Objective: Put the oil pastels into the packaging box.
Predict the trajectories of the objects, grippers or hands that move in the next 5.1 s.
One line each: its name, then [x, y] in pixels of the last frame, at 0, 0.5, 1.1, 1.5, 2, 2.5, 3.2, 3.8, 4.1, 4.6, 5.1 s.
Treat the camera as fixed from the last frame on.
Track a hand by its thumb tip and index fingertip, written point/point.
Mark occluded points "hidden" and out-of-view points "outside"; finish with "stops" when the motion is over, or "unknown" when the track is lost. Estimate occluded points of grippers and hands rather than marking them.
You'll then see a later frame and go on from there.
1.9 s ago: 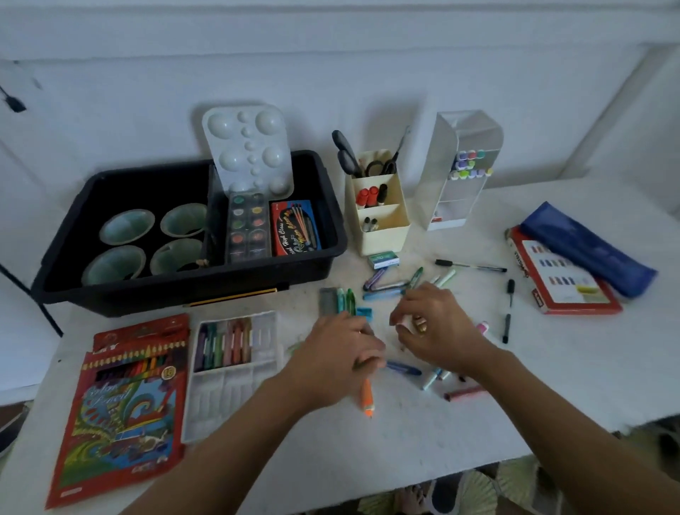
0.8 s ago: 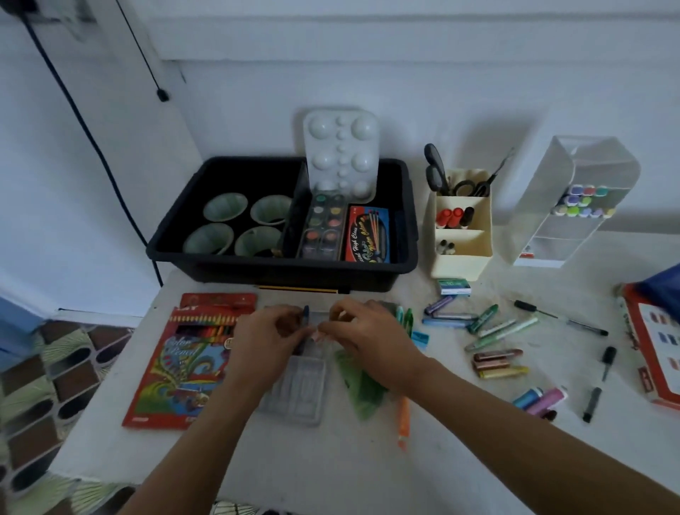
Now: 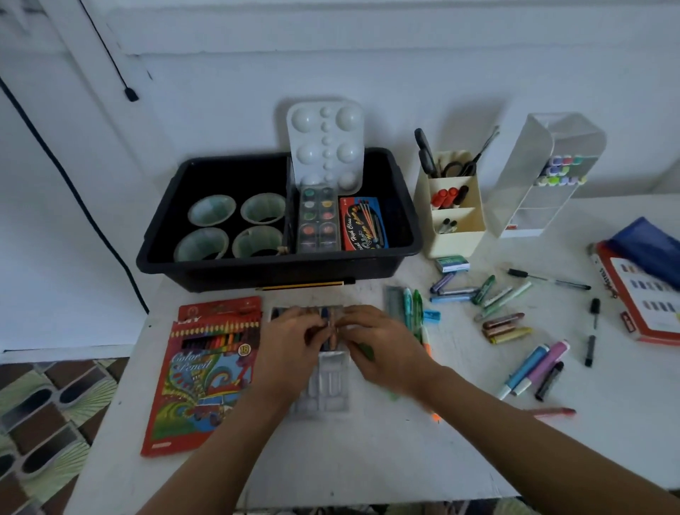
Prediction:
red oil pastel: [550, 412] [550, 412] [544, 412] [517, 359] [401, 326] [342, 327] [342, 337] [344, 329] [344, 326] [345, 319] [345, 319]
yellow oil pastel: [510, 336] [514, 334] [518, 333] [508, 316] [340, 314] [300, 340] [284, 345] [266, 376] [267, 374] [270, 369] [274, 364]
left hand: [327, 330]/[327, 331] [433, 344]/[435, 339] [509, 345]/[504, 332] [491, 322]/[495, 319] [332, 326]/[331, 314] [285, 355]/[288, 346] [271, 359]/[270, 353] [267, 397]/[260, 408] [270, 390]/[268, 386] [328, 356]/[330, 348] [445, 284]/[445, 284]
right hand: [345, 339]/[337, 340] [452, 344]/[453, 345] [553, 413]/[546, 396] [531, 362]/[525, 356] [414, 315]/[406, 314] [347, 315]/[337, 319] [316, 342]/[310, 331] [296, 364]/[296, 333] [297, 364]/[297, 333] [358, 321]/[355, 312] [473, 302]/[469, 291]

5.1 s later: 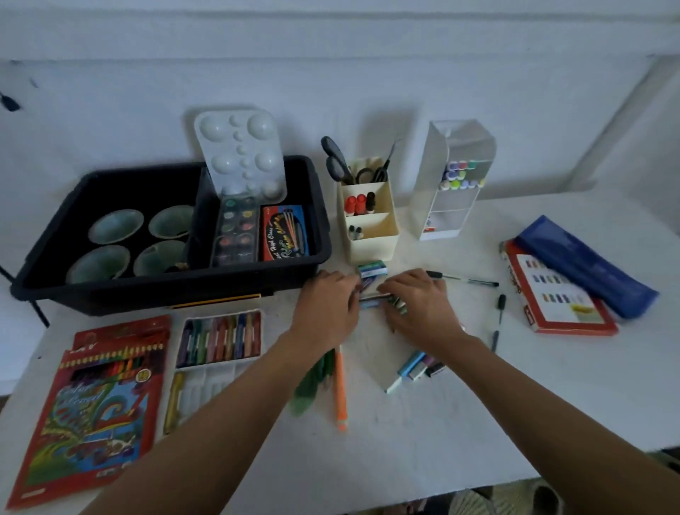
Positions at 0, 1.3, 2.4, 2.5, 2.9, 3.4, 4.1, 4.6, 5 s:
purple oil pastel: [367, 282] [217, 346] [185, 392] stops
light blue and gray oil pastels: [375, 299] [279, 346] [206, 398] [203, 399] [203, 395] [204, 393] [201, 397] stops
left hand: [357, 290]/[358, 289] [196, 355]/[202, 343] [176, 417]/[178, 405] [175, 412]/[181, 396] [184, 401]/[185, 379] [184, 405]/[191, 389] [181, 407]/[195, 390] [225, 360]/[234, 347] [355, 327]/[357, 326]
right hand: [386, 305]/[383, 295] [295, 340]/[278, 334] [211, 376]/[189, 381] [207, 378]/[188, 380] [217, 379]/[203, 380] [218, 406]/[200, 399] [199, 410]/[200, 402] [234, 347]/[227, 347] [385, 316]/[386, 316]

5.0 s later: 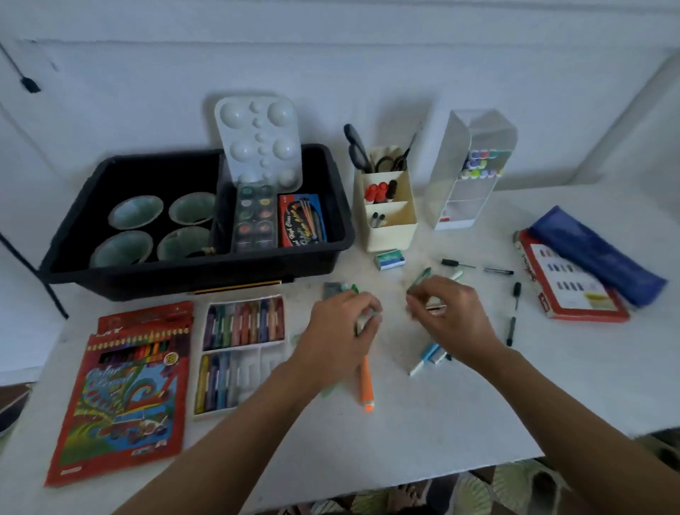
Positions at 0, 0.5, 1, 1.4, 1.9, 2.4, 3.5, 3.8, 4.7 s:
green oil pastel: [420, 280] [431, 279] [418, 268] [310, 296] [231, 368] [242, 362] [245, 368] stops
brown and tan oil pastels: [430, 311] [426, 311] [420, 307] [349, 317] [260, 374] [259, 375] [265, 376] stops
left hand: [382, 312]/[383, 310] [426, 281]/[428, 270] [415, 266]/[417, 261] [303, 303]/[307, 292] [222, 390]/[222, 375] [247, 384]/[255, 371] [245, 389]/[250, 375] [244, 389]/[249, 370] [253, 386]/[253, 368]
right hand: [409, 301]/[410, 302] [430, 309]/[422, 297] [426, 301]/[415, 296] [353, 319]/[346, 312] [269, 365]/[258, 363] [265, 365]/[250, 362] [276, 363]/[253, 364] [280, 366]/[251, 366] [301, 377]/[265, 374]

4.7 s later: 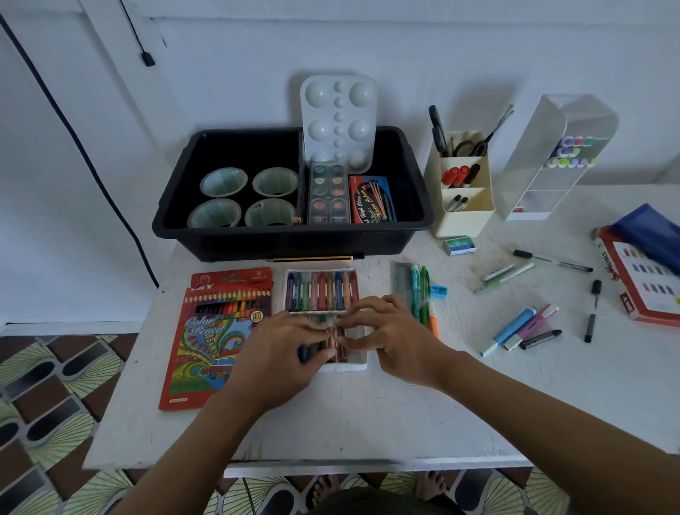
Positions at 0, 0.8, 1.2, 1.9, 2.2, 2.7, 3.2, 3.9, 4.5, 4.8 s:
white oil pastel: [497, 273] [497, 273] [500, 271] [457, 260] [356, 293] [333, 326] [346, 334] [348, 327] [353, 337] [352, 336]
black oil pastel: [541, 339] [545, 329] [548, 324] [517, 278] [457, 285] [364, 336] [364, 340] stops
left hand: [330, 349]/[330, 333] [493, 299]/[493, 296] [502, 270]/[495, 253] [460, 265]/[473, 239] [372, 309]/[375, 271] [336, 343]/[337, 306] [349, 340]/[352, 323] [351, 350]/[350, 333] [350, 347]/[351, 329] [351, 348]/[351, 326]
right hand: [370, 348]/[338, 341] [519, 338]/[518, 336] [537, 328]/[521, 317] [494, 282]/[484, 280] [433, 293]/[424, 286] [367, 345]/[353, 333] [369, 344]/[354, 335] [368, 337]/[356, 327] [361, 333]/[355, 325] [362, 335]/[356, 326]

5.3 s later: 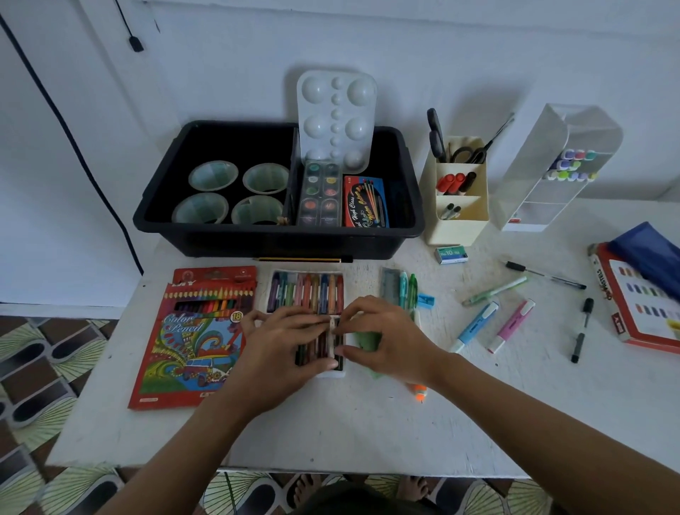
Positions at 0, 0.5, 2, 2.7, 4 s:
white tray of oil pastels: [304, 321] [304, 321] [315, 317] [446, 311] [570, 291]
white oil pastel: [331, 342] [330, 346] [419, 341] stops
left hand: [333, 360]/[329, 323] [323, 357]/[326, 336] [285, 308]/[284, 301] [402, 293]/[405, 287] [540, 269]/[528, 261]
right hand: [336, 348]/[330, 330] [325, 349]/[324, 341] [355, 290]/[355, 301] [485, 282]/[482, 298] [595, 279]/[608, 250]

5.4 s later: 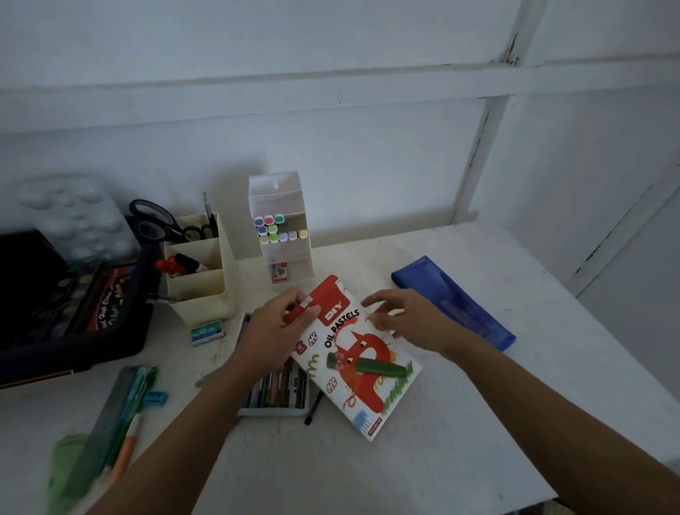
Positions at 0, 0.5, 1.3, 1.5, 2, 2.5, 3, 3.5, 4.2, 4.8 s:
white tray of oil pastels: [276, 366] [276, 366] [276, 366] [276, 366] [276, 366] [267, 361] [262, 361] [249, 359] [254, 324] [278, 314]
red and white oil pastel box: [354, 357] [376, 366] [374, 335] [374, 333] [367, 332] [360, 339] [361, 346] [361, 348] [367, 358] [369, 344]
left hand: [315, 306]/[309, 313] [343, 330]/[341, 331] [319, 316]/[315, 295] [319, 325]/[325, 310] [328, 325]/[318, 307] [258, 330]/[240, 317] [258, 319]/[246, 328] [242, 311]/[253, 312] [226, 302]/[242, 293] [243, 305]/[250, 302]
right hand: [372, 315]/[361, 306] [351, 339]/[317, 301] [344, 350]/[342, 302] [346, 360]/[333, 293] [343, 364]/[328, 294] [331, 372]/[314, 301] [329, 382]/[312, 311] [330, 379]/[317, 310] [337, 392]/[322, 297] [327, 374]/[328, 280]

